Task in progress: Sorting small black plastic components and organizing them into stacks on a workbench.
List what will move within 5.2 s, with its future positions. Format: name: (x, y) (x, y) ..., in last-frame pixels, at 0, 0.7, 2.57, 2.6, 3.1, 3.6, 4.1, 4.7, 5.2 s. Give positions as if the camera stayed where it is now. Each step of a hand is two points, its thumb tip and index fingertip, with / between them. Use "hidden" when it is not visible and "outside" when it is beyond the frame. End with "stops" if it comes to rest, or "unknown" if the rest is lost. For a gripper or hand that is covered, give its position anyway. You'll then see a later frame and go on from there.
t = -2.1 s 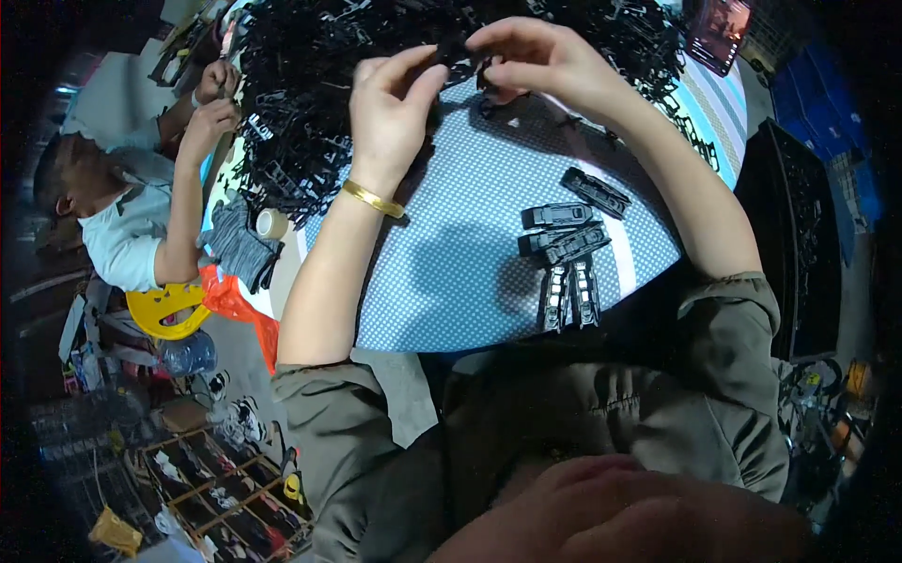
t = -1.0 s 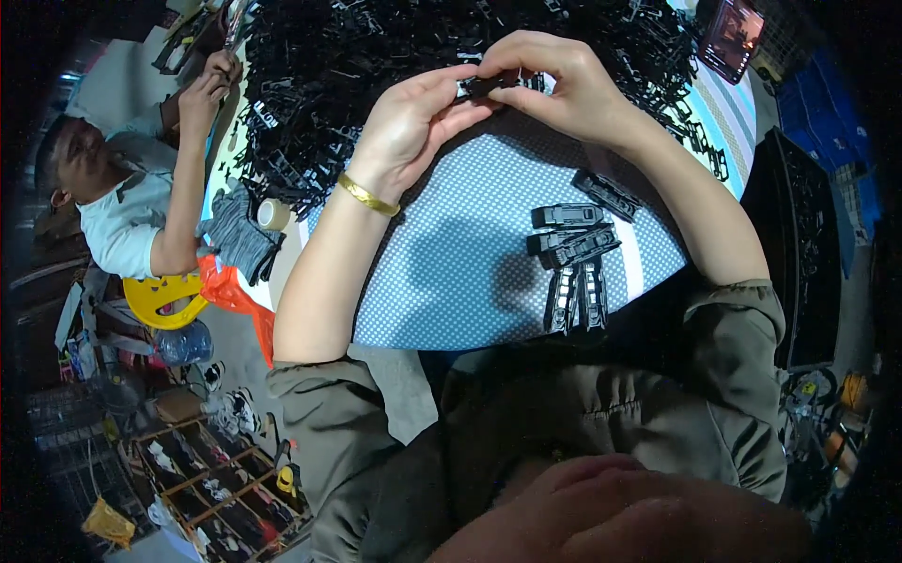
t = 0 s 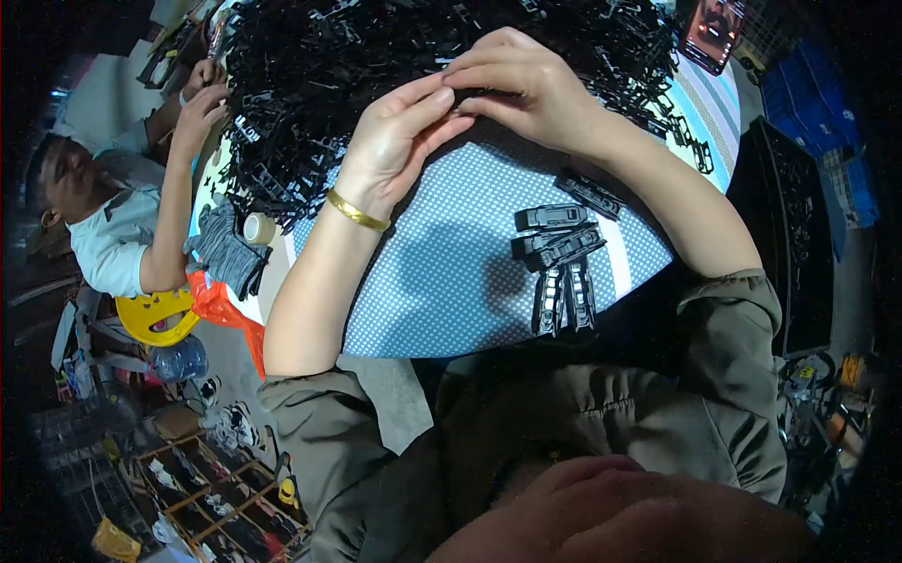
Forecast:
black plastic toy car body: (465, 99) hidden (512, 132) (531, 160) (508, 242) stops
black plastic toy car body: hidden hidden hidden hidden hidden (444, 99) (456, 85) (473, 96) (514, 137)
left hand: (440, 87)/(455, 78) (334, 59)/(344, 45) (495, 140)/(503, 108) (515, 162)/(527, 132) (472, 148)/(452, 109) (460, 113)/(457, 94) (422, 82)/(445, 72) (443, 86)/(463, 73) (497, 125)/(506, 116)
right hand: (472, 102)/(454, 78) (441, 102)/(407, 83) (495, 9)/(486, 31) (495, 15)/(494, 36) (495, 84)/(463, 58) (472, 89)/(461, 75) (476, 80)/(465, 68) (479, 71)/(463, 47) (446, 24)/(445, 12)

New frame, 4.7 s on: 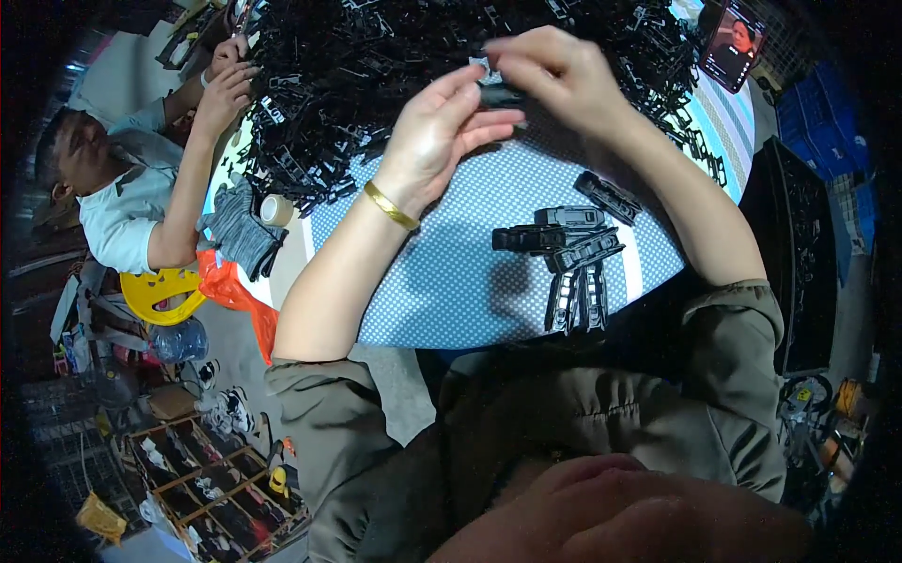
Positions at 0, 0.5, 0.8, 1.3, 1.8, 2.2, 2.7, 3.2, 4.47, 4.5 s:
black plastic toy car body: (499, 96) (530, 140) (536, 141) (527, 136) (485, 88) (486, 92) (487, 96) (486, 101) (532, 215) (532, 215)
left hand: (472, 83)/(491, 73) (520, 126)/(529, 118) (523, 127)/(532, 123) (520, 122)/(532, 118) (482, 94)/(492, 95) (489, 99)/(497, 86) (461, 93)/(476, 84) (477, 95)/(475, 76) (483, 132)/(483, 102) (486, 135)/(484, 103)
right hand: (508, 71)/(494, 47) (476, 23)/(475, 12) outside (508, 54)/(503, 42) (496, 89)/(491, 70) (501, 89)/(486, 53) (520, 100)/(490, 76) (502, 114)/(471, 80) (544, 62)/(533, 48) (555, 45)/(547, 29)

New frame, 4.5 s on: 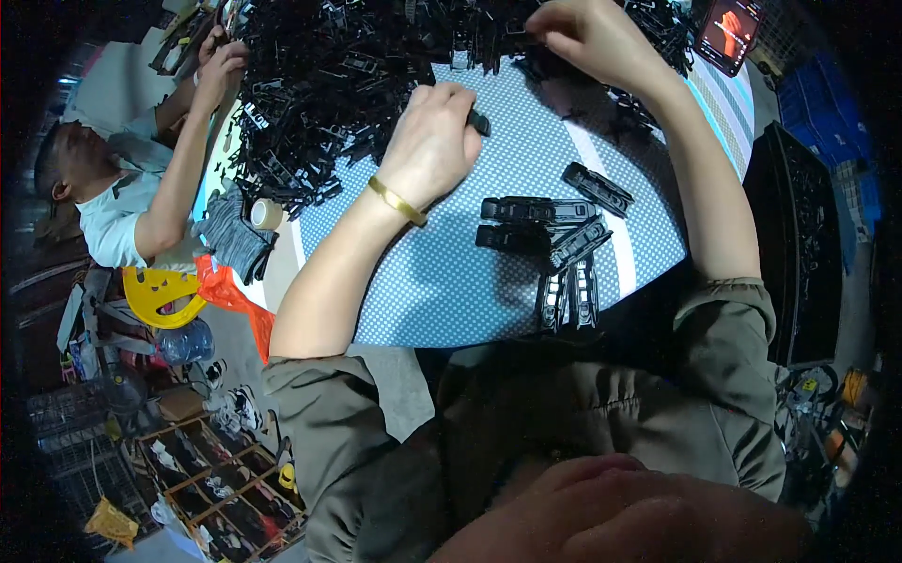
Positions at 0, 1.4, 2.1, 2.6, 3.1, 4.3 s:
black plastic toy car body: (475, 121) (450, 82) (456, 83) (458, 93) (497, 114) (484, 96)
left hand: (472, 129)/(469, 97) (418, 64)/(437, 63) (434, 76)/(447, 67) (438, 74)/(461, 57) (495, 112)/(498, 95) unknown
right hand: (539, 34)/(530, 18) (495, 75)/(484, 61) (482, 87)/(471, 75) (481, 88)/(457, 74) (467, 30)/(456, 3) (505, 100)/(464, 63)

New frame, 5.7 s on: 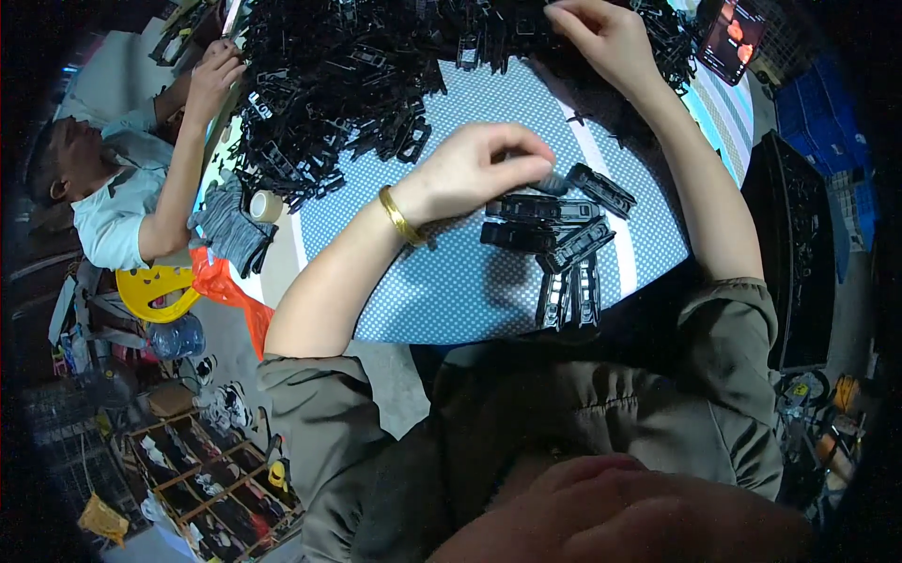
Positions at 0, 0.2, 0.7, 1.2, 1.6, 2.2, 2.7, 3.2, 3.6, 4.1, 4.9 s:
black plastic toy car body: hidden hidden hidden (469, 96) (496, 123) (503, 114) (484, 96) (477, 84) (485, 84) (483, 93) (515, 115)
left hand: (551, 168)/(554, 161) (515, 117)/(512, 111) (491, 52)/(476, 42) (483, 106)/(480, 92) (501, 131)/(501, 109) (484, 89)/(493, 89) (466, 81)/(477, 84) (451, 75)/(462, 80) (455, 82)/(469, 75) (485, 95)/(483, 77) (498, 100)/(510, 100)
right hand: (566, 38)/(549, 11) (544, 50)/(552, 37) (548, 61)/(551, 54) (530, 70)/(534, 61) (590, 30)/(582, 23) (524, 86)/(506, 64) (511, 71)/(509, 67) (504, 76)/(503, 80) (505, 77)/(514, 73) (515, 86)/(555, 84) (455, 45)/(464, 35)

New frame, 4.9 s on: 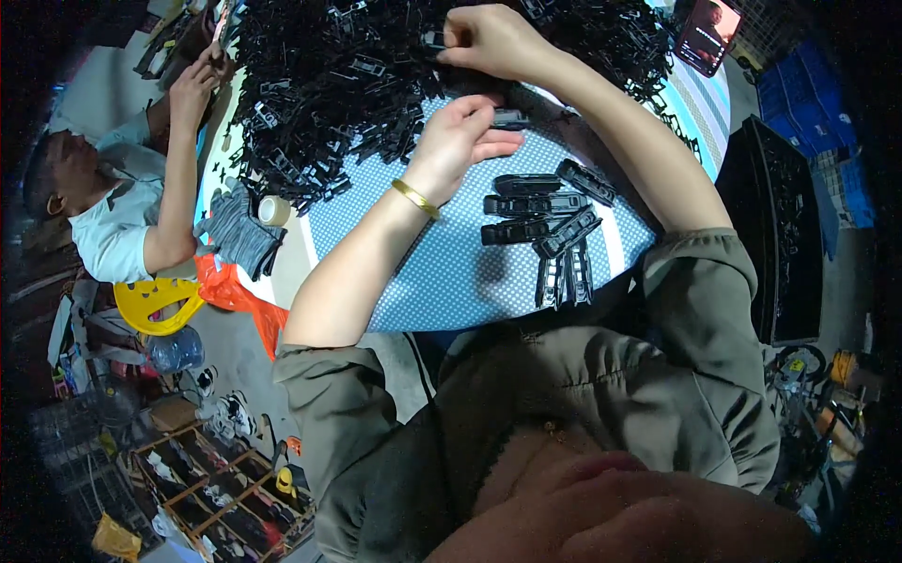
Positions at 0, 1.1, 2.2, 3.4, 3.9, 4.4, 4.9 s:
black plastic toy car body: (505, 118) (456, 80) hidden (546, 143) stops
black plastic toy car body: hidden hidden (469, 117) (467, 88) (464, 91) (463, 79) (502, 127)
left hand: (489, 104)/(499, 104) (452, 80)/(447, 55) (493, 121)/(483, 84) (443, 85)/(455, 71) (449, 85)/(457, 72) (461, 86)/(466, 67) (494, 119)/(496, 112)
right hand: (447, 55)/(454, 45) (479, 84)/(470, 62) (477, 98)/(481, 102) (465, 77)/(465, 68) (470, 91)/(459, 75) (477, 72)/(479, 68) (477, 84)/(447, 63)

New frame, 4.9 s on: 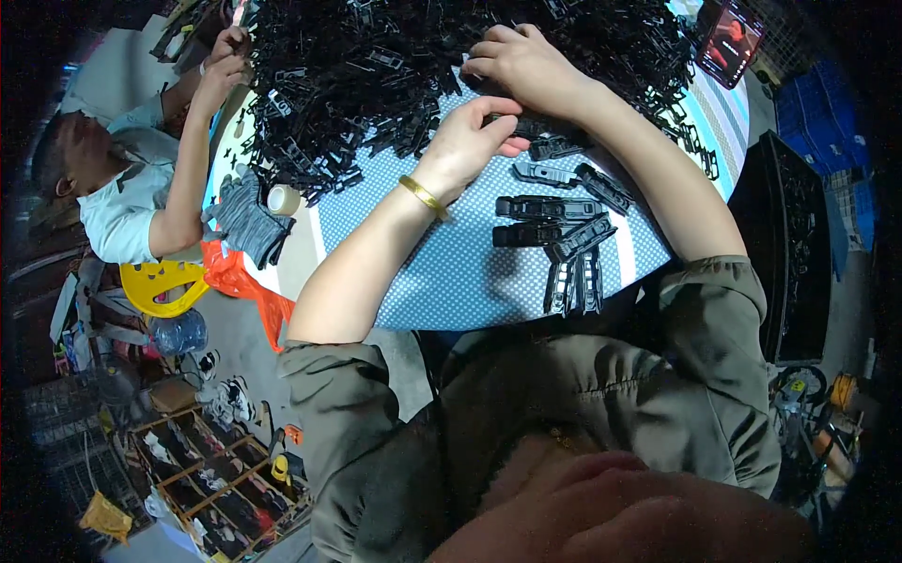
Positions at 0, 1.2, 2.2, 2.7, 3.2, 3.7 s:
black plastic toy car body: (521, 127) (485, 63) (546, 164) stops
black plastic toy car body: hidden hidden hidden (511, 92) (493, 96) (489, 90)
left hand: (514, 118)/(516, 111) (477, 82)/(474, 61) (523, 124)/(516, 106) (496, 93)/(505, 86) (469, 88)/(488, 84) (467, 81)/(487, 76)
right hand: (498, 82)/(469, 59) (492, 71)/(505, 57) (539, 86)/(542, 67) (579, 83)/(582, 67) (507, 95)/(491, 78) (510, 91)/(493, 74)

